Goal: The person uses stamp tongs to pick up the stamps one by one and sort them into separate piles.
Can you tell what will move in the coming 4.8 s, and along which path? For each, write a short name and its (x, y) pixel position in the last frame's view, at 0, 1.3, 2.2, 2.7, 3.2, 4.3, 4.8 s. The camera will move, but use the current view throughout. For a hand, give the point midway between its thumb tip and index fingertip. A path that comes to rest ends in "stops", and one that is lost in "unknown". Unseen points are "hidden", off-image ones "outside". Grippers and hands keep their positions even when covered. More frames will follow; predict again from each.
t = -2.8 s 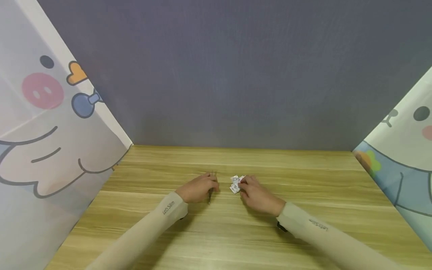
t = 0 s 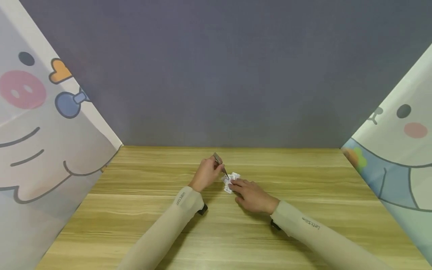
metal stamp tongs: (221, 165) (223, 164) (193, 157) (181, 158) (179, 159) (175, 157) (181, 155)
small white postage stamp: hidden (229, 179) (203, 170) (189, 171) (186, 172) stops
left hand: (222, 167) (225, 167) (193, 158) (180, 160) (178, 161) (173, 157) (181, 156)

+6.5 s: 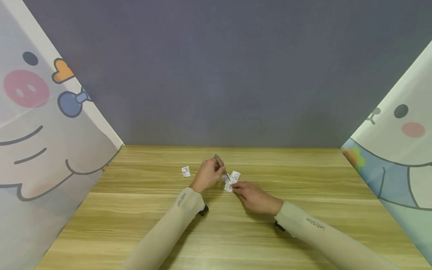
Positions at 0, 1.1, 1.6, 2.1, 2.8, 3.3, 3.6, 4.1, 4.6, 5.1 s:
metal stamp tongs: (222, 167) (225, 167) (217, 163) (202, 159) (178, 158) (176, 160) (173, 157) (180, 152) (199, 155) (214, 162)
small white postage stamp: hidden (228, 181) (227, 178) (211, 172) (189, 170) stops
left hand: (224, 170) (227, 171) (219, 165) (203, 159) (178, 158) (175, 160) (172, 157) (182, 154) (202, 156) (217, 165)
right hand: (236, 195) (235, 194) (233, 189) (220, 185) (196, 181) (187, 183) (187, 183) (196, 180) (232, 178) (235, 186)

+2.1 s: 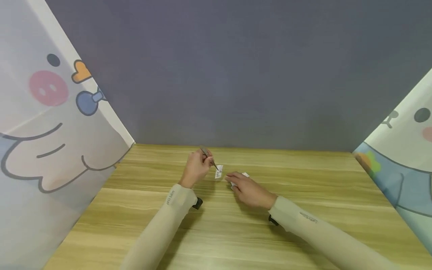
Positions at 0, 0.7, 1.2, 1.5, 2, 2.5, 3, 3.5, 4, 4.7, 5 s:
metal stamp tongs: (210, 159) (186, 157) (185, 159) (182, 156) (189, 152) (208, 155) (222, 162) (230, 164) (232, 163) stops
small white postage stamp: (219, 172) (197, 170) stops
left hand: (211, 159) (186, 157) (183, 159) (181, 156) (191, 154) (210, 156) (225, 166) (231, 165) (234, 164) (236, 166) (233, 163)
right hand: (228, 185) (204, 180) (195, 182) (195, 182) (204, 179) (239, 179) (243, 187) (243, 190) stops

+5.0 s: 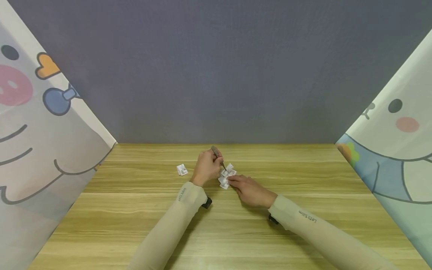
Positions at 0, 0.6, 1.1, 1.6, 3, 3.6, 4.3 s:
metal stamp tongs: (219, 158) (197, 155) (182, 153) (173, 156) (172, 152) (184, 152) (209, 159)
small white postage stamp: (228, 170) (207, 164) (195, 164) (185, 166) (183, 171) stops
left hand: (221, 161) (197, 155) (183, 153) (173, 156) (170, 150) (185, 152) (211, 161)
right hand: (231, 188) (230, 185) (214, 177) (196, 174) (182, 182) (216, 173) (230, 186)

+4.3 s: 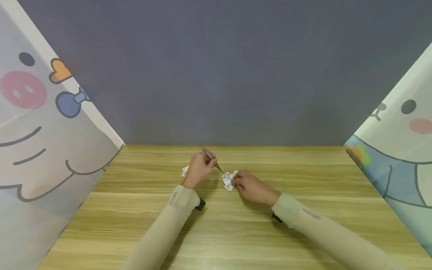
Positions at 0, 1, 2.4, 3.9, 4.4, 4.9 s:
metal stamp tongs: (213, 160) (222, 165) (204, 156) (176, 161) (176, 161) (173, 155)
small white postage stamp: hidden (231, 179) (216, 169) (187, 172) stops
left hand: (215, 162) (224, 166) (205, 158) (175, 162) (175, 162) (173, 154)
right hand: (235, 187) (234, 190) (235, 188) (195, 180) (189, 181) (190, 179)

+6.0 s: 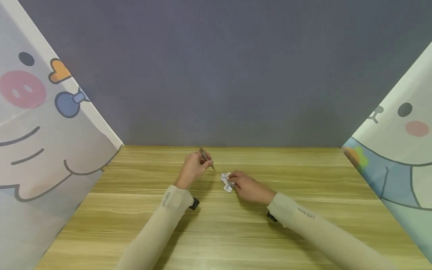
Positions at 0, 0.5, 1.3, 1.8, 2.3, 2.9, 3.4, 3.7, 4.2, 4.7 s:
metal stamp tongs: (207, 160) (220, 164) (220, 165) (219, 163) (221, 159) (238, 158) (253, 159) (255, 160) (255, 160) (243, 156)
small off-white postage stamp: hidden (226, 177) (226, 177) (228, 175) (233, 170) (249, 171) (260, 173) (262, 173) (262, 173) (267, 171)
left hand: (211, 164) (222, 166) (223, 168) (223, 166) (225, 159) (243, 160) (257, 161) (258, 161) (258, 161) (245, 158)
right hand: (230, 185) (230, 190) (230, 190) (233, 185) (242, 181) (257, 179) (267, 177) (266, 179) (265, 179) (272, 176)

